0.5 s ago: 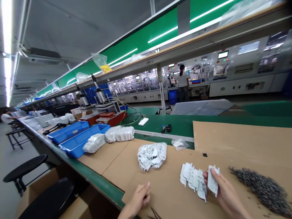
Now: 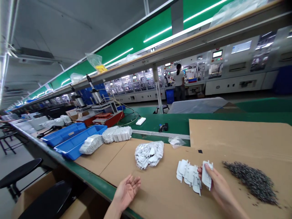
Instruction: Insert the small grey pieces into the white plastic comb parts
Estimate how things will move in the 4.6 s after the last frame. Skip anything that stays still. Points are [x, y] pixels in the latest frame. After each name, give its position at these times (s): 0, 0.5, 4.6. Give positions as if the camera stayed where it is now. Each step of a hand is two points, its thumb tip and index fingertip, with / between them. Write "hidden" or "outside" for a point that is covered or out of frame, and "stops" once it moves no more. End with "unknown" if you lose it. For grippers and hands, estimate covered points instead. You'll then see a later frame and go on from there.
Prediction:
left hand: [133, 175]/[130, 182] [149, 171]/[146, 186] unknown

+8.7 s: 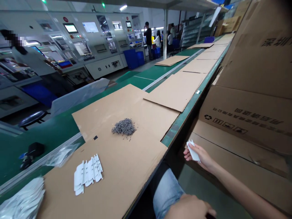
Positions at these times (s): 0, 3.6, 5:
white plastic comb part: [193, 151] [196, 171] [90, 155]
right hand: [189, 144]/[187, 149] [187, 166]/[189, 172] [81, 149]/[85, 155]

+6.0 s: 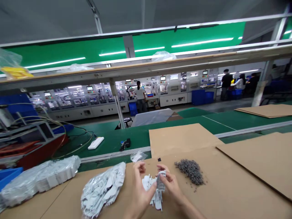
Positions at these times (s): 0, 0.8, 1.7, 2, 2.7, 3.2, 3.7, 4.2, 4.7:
white plastic comb part: [161, 181] [147, 173] [149, 178] [149, 176] [155, 180] [154, 177] [155, 180] [150, 182] [149, 183]
left hand: [153, 182]/[146, 168] [148, 174]/[151, 175] [156, 177]/[156, 181] [153, 176]/[155, 180] [155, 177]/[156, 176] [153, 176]/[153, 183] [155, 178]/[154, 185] [151, 181]/[149, 188] [150, 181]/[149, 185]
right hand: [161, 176]/[156, 177] [186, 182]/[184, 183] [159, 180]/[158, 180] [159, 178]/[158, 180] [160, 178]/[160, 178] [157, 179]/[157, 182] [159, 184]/[160, 185] [175, 173]/[176, 175] [195, 194]/[196, 197]

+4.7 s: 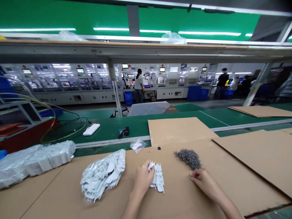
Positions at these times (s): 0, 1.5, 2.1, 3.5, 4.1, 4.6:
left hand: [153, 167]/[151, 170] [147, 158]/[149, 162] [153, 159]/[153, 162] [154, 167]/[149, 162] [161, 178]/[162, 168] [161, 182]/[165, 167]
right hand: [193, 178]/[194, 180] [155, 165]/[155, 165] [156, 166]/[156, 167] [162, 167]/[165, 173] [166, 165]/[166, 169] [166, 166]/[164, 169]

